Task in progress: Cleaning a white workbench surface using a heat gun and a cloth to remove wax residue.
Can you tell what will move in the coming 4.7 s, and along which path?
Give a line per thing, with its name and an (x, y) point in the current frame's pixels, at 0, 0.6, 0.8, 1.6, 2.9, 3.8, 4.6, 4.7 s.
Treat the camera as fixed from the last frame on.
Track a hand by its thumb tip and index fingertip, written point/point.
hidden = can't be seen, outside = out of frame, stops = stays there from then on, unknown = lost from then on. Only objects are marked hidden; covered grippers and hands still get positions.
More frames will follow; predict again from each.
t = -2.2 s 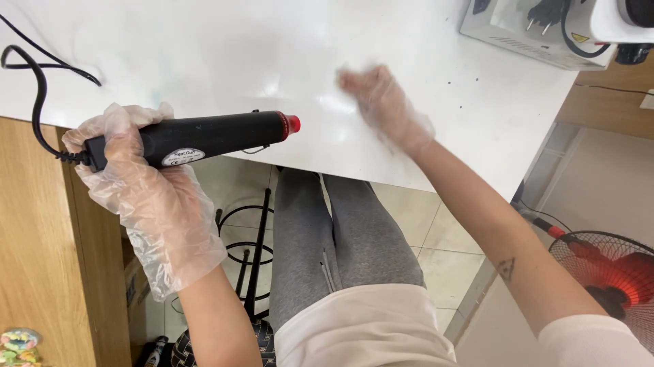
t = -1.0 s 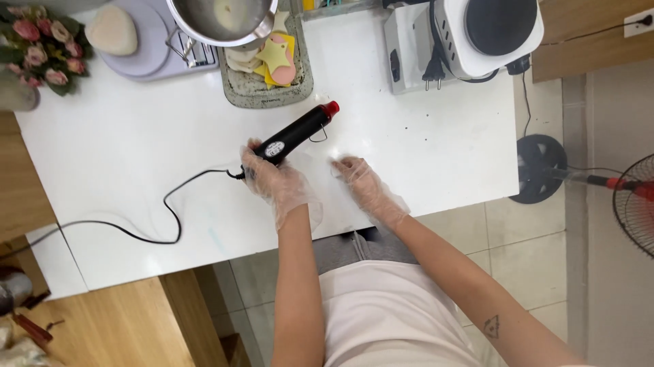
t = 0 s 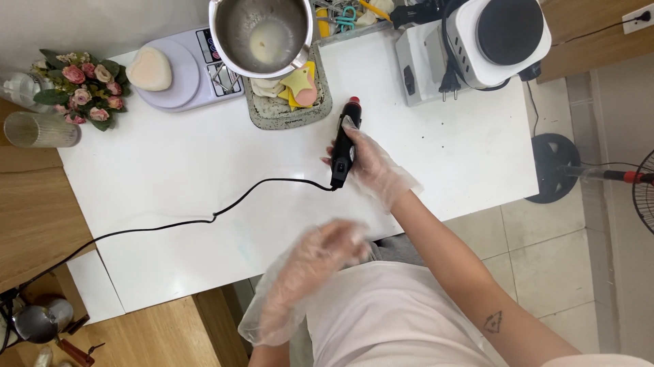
black heat gun with red nozzle: (345, 143) (344, 128) (342, 124) (339, 102) (355, 87) (359, 103) stops
left hand: (359, 244)/(358, 227) (349, 125)/(347, 149) (349, 120)/(352, 138) (346, 100)/(347, 113) (356, 81)/(359, 97) (362, 94)/(358, 117) stops
right hand: (347, 128)/(342, 134) (350, 107)/(340, 135) (350, 101)/(343, 134) (372, 119)/(367, 130) (375, 172)/(377, 172) (372, 182)/(375, 180) stops

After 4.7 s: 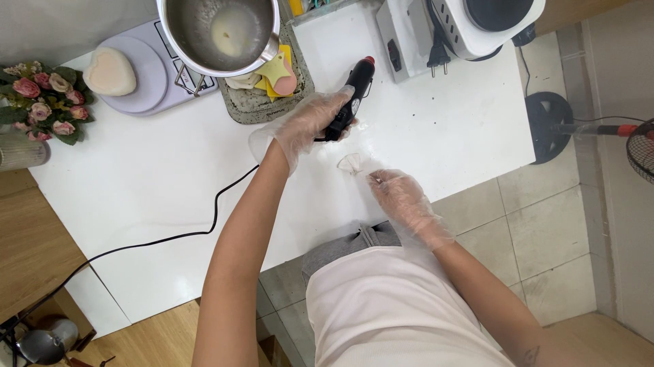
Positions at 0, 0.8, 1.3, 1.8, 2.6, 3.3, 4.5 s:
black heat gun with red nozzle: (349, 99) (355, 100) (356, 100) (351, 87) (352, 83) (346, 78) (363, 115)
left hand: (351, 87)/(350, 110) (357, 91)/(356, 113) (357, 91)/(354, 112) (353, 79)/(353, 102) (354, 78)/(355, 91) (345, 71)/(350, 83) (361, 103)/(363, 123)
right hand: (371, 179)/(374, 176) (371, 180)/(374, 176) (372, 181)/(374, 176) (373, 179)/(377, 175) (373, 181)/(376, 176) (371, 181)/(375, 178) (355, 169)/(348, 157)

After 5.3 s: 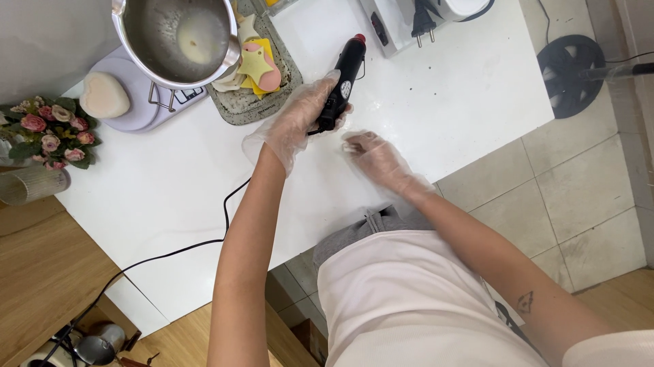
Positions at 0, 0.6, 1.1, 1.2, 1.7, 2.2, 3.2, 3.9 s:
black heat gun with red nozzle: (342, 83) (334, 85) (333, 83) (334, 87) (326, 108) (316, 112) (281, 136) (270, 153)
small white wiping cloth: (349, 143) (347, 140) (375, 145) (383, 143) (393, 136) (386, 134) (368, 81) (342, 31)
left hand: (335, 71)/(341, 92) (327, 75)/(334, 94) (325, 71)/(331, 94) (326, 74)/(333, 97) (322, 99)/(328, 122) (309, 102)/(317, 126) (270, 130)/(286, 155) (258, 147)/(273, 173)
right hand: (354, 152)/(346, 140) (346, 153)/(350, 133) (381, 145)/(380, 137) (387, 142)/(386, 135) (399, 134)/(403, 126) (398, 136)/(397, 123) (376, 85)/(380, 82) (351, 50)/(342, 28)

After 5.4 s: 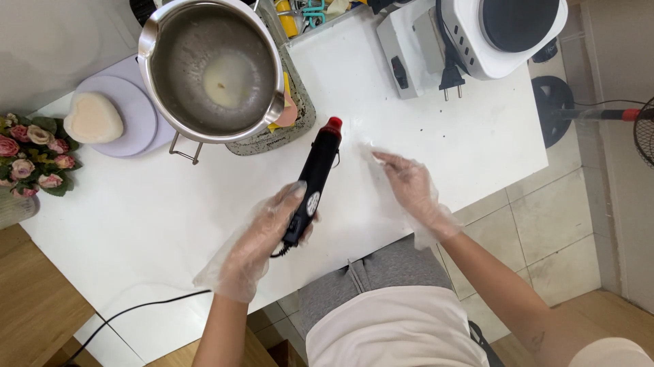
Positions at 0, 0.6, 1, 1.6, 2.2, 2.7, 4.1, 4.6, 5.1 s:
black heat gun with red nozzle: (314, 182) (332, 111) (336, 96) (335, 93) (335, 92) (339, 91) (350, 103) (353, 114) (346, 136)
small white wiping cloth: (371, 155) (377, 117) (375, 114) (376, 111) (377, 111) (379, 123) (421, 169) (418, 171) (402, 123)
left hand: (302, 187)/(314, 196) (324, 104)/(334, 132) (327, 86)/(335, 109) (327, 82)/(334, 102) (327, 80)/(336, 96) (331, 78)/(341, 97) (345, 83)/(351, 98) (348, 96)/(353, 109) (340, 123)/(344, 142)
right hand: (383, 171)/(373, 163) (388, 124)/(379, 110) (386, 121)/(377, 104) (388, 120)/(379, 102) (389, 119)/(381, 102) (393, 121)/(393, 108) (424, 179)/(421, 164) (424, 180)/(420, 167) (409, 135)/(404, 121)

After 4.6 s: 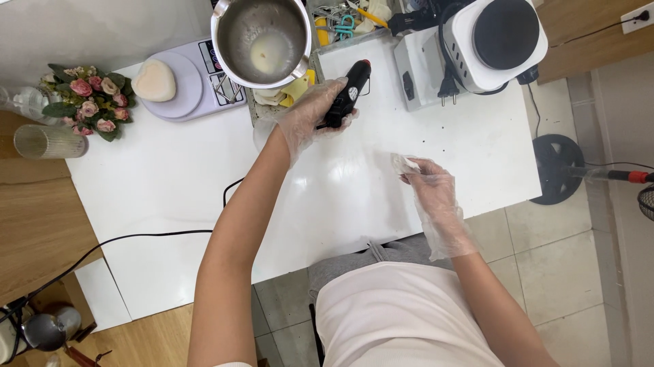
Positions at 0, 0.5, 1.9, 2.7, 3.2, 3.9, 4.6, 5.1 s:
black heat gun with red nozzle: (348, 94) (340, 109) (267, 231) (286, 225) (299, 235) (292, 232) stops
small white wiping cloth: (404, 165) (394, 126) (341, 82) (327, 69) (321, 78) (342, 81) (326, 90) (315, 86)
left hand: (346, 77)/(350, 91) (336, 95)/(338, 115) (254, 230)/(263, 237) (277, 227)/(282, 238) (294, 234)/(293, 243) (289, 231)/(290, 240) stops
right hand: (409, 173)/(406, 161) (400, 137)/(396, 124) (357, 96)/(336, 80) (334, 80)/(323, 70) (323, 87)/(316, 79) (348, 72)/(345, 70) (333, 87)/(336, 67) (312, 91)/(320, 76)

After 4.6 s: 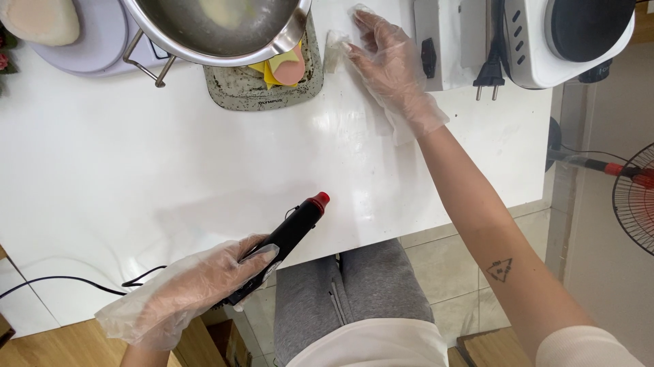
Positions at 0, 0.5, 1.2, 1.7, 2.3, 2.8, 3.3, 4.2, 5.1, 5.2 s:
black heat gun with red nozzle: (279, 248) (280, 246) (280, 246) (280, 242) (280, 236) (273, 217) (278, 183) (344, 102) (329, 147) (302, 181)
small white wiping cloth: (336, 49) (318, 37) (340, 25) (354, 39) (369, 36) (365, 27) (362, 17) (372, 104) (382, 46) (376, 14)
left hand: (278, 251)/(275, 252) (277, 252)/(276, 252) (279, 252)/(272, 252) (276, 247)/(277, 247) (275, 242)/(277, 241) (267, 229)/(272, 228) (272, 193)/(279, 200) (345, 99)/(349, 114) (322, 157)/(318, 157) (294, 192)/(290, 184)
right hand: (347, 45)/(356, 13) (315, 47)/(326, 21) (341, 27)/(338, 19) (368, 42)/(355, 38) (375, 39)/(377, 30) (370, 16)/(365, 20) (379, 17)/(374, 23) (375, 119)/(366, 100) (382, 65)/(372, 46) (382, 35)/(374, 13)

